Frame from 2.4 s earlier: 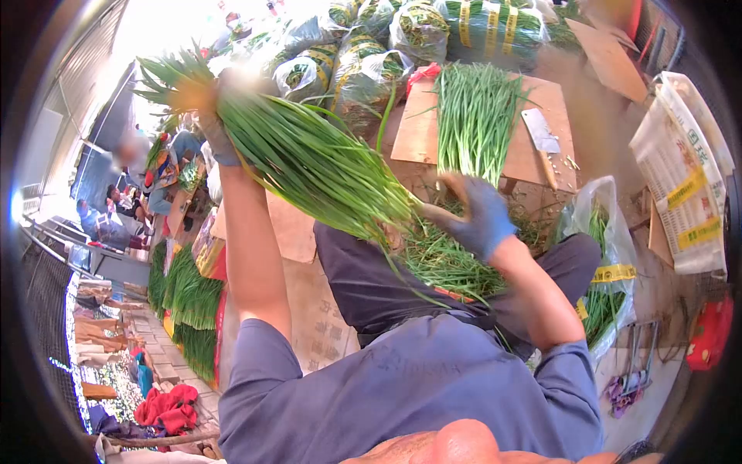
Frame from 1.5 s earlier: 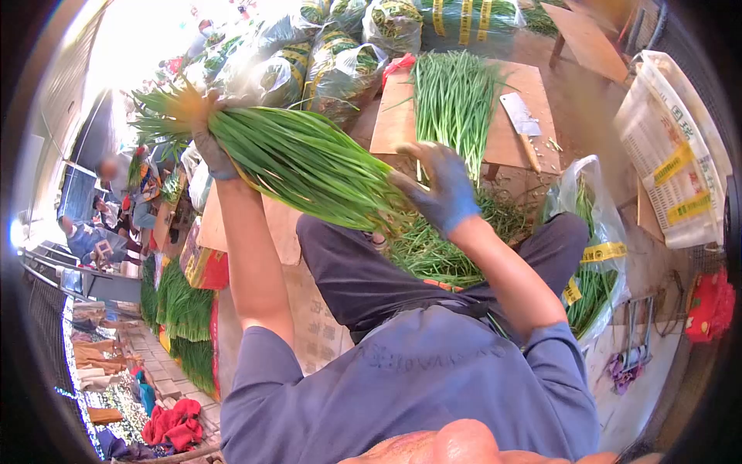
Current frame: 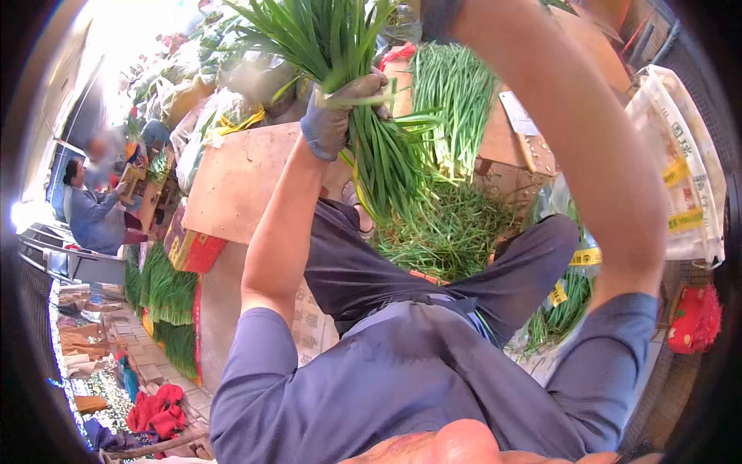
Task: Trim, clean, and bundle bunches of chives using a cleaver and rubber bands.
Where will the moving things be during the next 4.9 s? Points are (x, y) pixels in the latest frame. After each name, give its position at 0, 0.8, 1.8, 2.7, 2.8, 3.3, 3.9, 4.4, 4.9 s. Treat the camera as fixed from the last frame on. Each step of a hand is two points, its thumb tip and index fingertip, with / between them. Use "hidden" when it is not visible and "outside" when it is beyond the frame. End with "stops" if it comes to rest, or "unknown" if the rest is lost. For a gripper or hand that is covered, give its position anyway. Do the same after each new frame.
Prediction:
bunch of green chives: (369, 116) (308, 127) (297, 121) (321, 75) (322, 83) (305, 86) (282, 89) (313, 110) (308, 118)
left hand: (361, 79)/(372, 79) (208, 77)/(218, 74) (216, 63)/(226, 62) outside/(302, 6) (271, 3)/(280, 10) (230, 5)/(245, 5) (192, 30)/(205, 27) (209, 59)/(228, 51) (207, 69)/(224, 62)
right hand: outside (387, 223)/(387, 191) (387, 167)/(389, 155) (401, 124)/(405, 116) (431, 146)/(428, 144) (410, 228)/(441, 172) (403, 238)/(416, 190) (429, 192)/(419, 183) (422, 178)/(403, 166)

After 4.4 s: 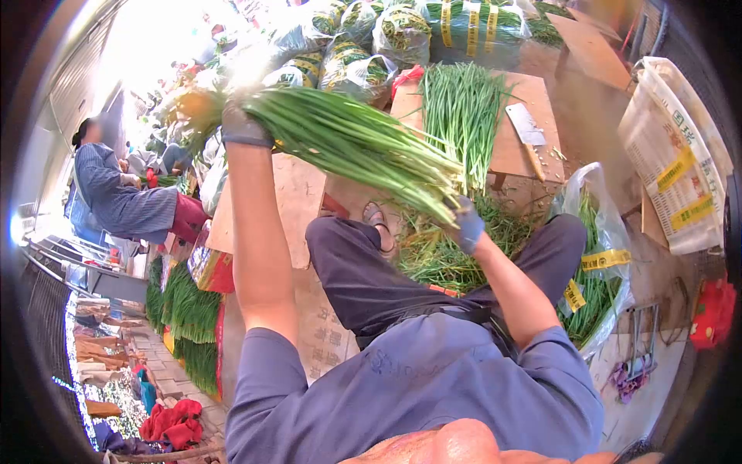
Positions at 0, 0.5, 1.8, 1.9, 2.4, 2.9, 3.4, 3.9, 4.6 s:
bunch of green chives: (330, 133) (327, 141) (295, 160) (295, 160) (301, 162) (309, 158) (280, 167) (281, 161) (290, 162)
left hand: (233, 88)/(250, 81) (231, 97)/(247, 90) (205, 107)/(211, 105) (200, 104)/(205, 103) (197, 97)/(200, 105) (195, 116)/(206, 124) (168, 119)/(169, 124) (172, 113)/(181, 113) (182, 110)/(200, 93)
right hand: (440, 203)/(431, 196) (433, 190)/(416, 181) (453, 238)/(456, 245) (460, 256)/(466, 257) (379, 231)/(381, 204) (440, 178)/(423, 185) (469, 260)/(474, 256) (404, 206)/(408, 188) (441, 175)/(438, 174)

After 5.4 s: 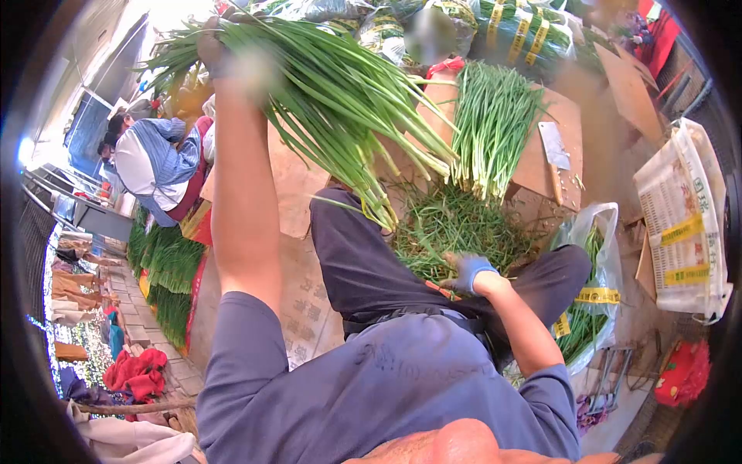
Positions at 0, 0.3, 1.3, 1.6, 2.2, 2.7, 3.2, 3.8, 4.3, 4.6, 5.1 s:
bunch of green chives: (319, 93) (345, 90) (343, 98) (367, 83) (386, 81) (388, 82) (396, 90) (390, 90) (370, 89) (384, 93) (384, 99)
left hand: (212, 24)/(238, 6) (240, 6)/(271, 4) (251, 17)/(278, 8) (259, 9)/outside (287, 9)/(302, 9) (296, 3)/(311, 6) (301, 12)/(319, 9) (288, 7)/(315, 1) (272, 19)/(292, 8) (285, 21)/(306, 12) (290, 22)/(313, 10)
right hand: (439, 264)/(441, 243) (405, 183)/(417, 167) (446, 249)/(451, 238) (432, 213)/(446, 182) (470, 152)/(464, 164) (437, 190)/(442, 174) (476, 219)/(480, 200) (457, 221)/(468, 215) (476, 251)/(486, 240) (435, 188)/(431, 177) (451, 178)/(437, 177)

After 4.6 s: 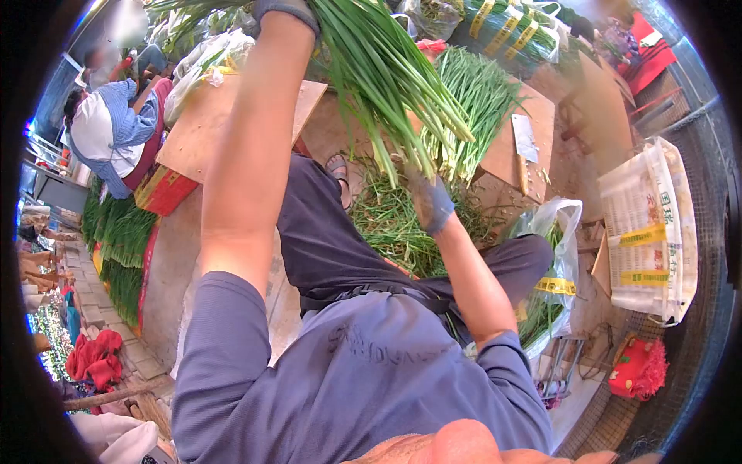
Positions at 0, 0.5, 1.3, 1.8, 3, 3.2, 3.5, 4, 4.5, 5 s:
bunch of green chives: (371, 60) (369, 67) (371, 65) (368, 75) (370, 78) (370, 79) (369, 86) stops
left hand: outside outside outside (291, 3)/outside (327, 15)/(323, 7) (326, 16)/(323, 10) (325, 20)/(321, 14) (295, 7)/outside (294, 5)/outside (291, 9)/(311, 9)
right hand: (410, 163)/(405, 152) (428, 155)/(413, 153) (402, 177)/(396, 177) (460, 183)/(458, 186) (408, 164)/(398, 156) (402, 163)/(391, 156) (386, 178)/(382, 173) (400, 165)/(387, 161) (393, 185)/(377, 167) (402, 172)/(395, 169)

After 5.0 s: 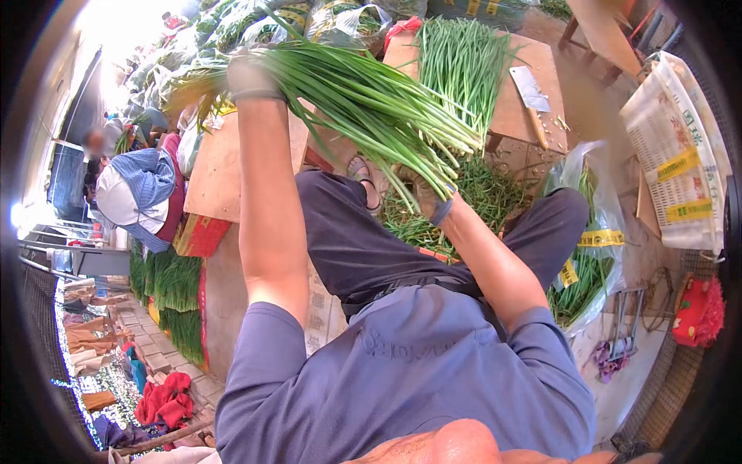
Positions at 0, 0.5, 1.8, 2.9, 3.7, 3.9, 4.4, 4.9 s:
bunch of green chives: (345, 93) (329, 95) (317, 98) (536, 164) (570, 189) (563, 194) (578, 201) (575, 210)
left hand: (241, 45)/(259, 38) (216, 51)/(231, 43) (226, 36)/(243, 31) (448, 208)/(439, 196) (489, 174)/(491, 151) (475, 144)/(489, 149) (425, 195)/(424, 179) (490, 220)/(496, 200)
right hand: (399, 162)/(393, 160) (433, 192)/(432, 178) (449, 166)/(467, 129) (604, 134)/(592, 116) (633, 156)/(622, 128) (634, 154)/(627, 133) (646, 160)/(639, 140) (640, 147)/(637, 138)

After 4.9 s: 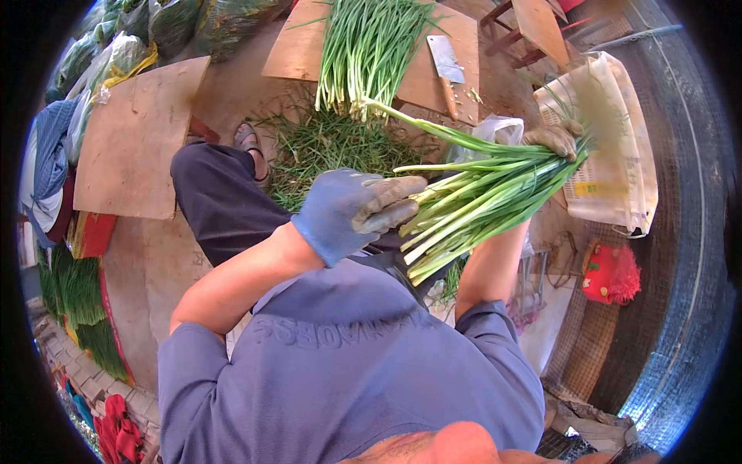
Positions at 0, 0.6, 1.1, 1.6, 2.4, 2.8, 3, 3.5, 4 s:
bunch of green chives: (496, 191) (487, 190) (497, 185) (402, 57) (371, 32) (368, 30) (368, 30) (367, 38) (358, 36)
left hand: (409, 208)/(416, 185) (481, 163)/(450, 169) (332, 141)/(330, 135) (310, 29)/(324, 36) (336, 51)/(326, 28) (335, 72)/(358, 61) (328, 47)/(340, 30) (328, 48)/(322, 42) (329, 50)/(322, 41)
right hand: (578, 141)/(578, 132) (582, 150)/(573, 129) (580, 155)/(573, 136) outside/(415, 5) (371, 118)/(385, 123) (370, 81)/(382, 100) (350, 52)/(362, 43) (366, 76)/(370, 59) (329, 62)/(325, 55)

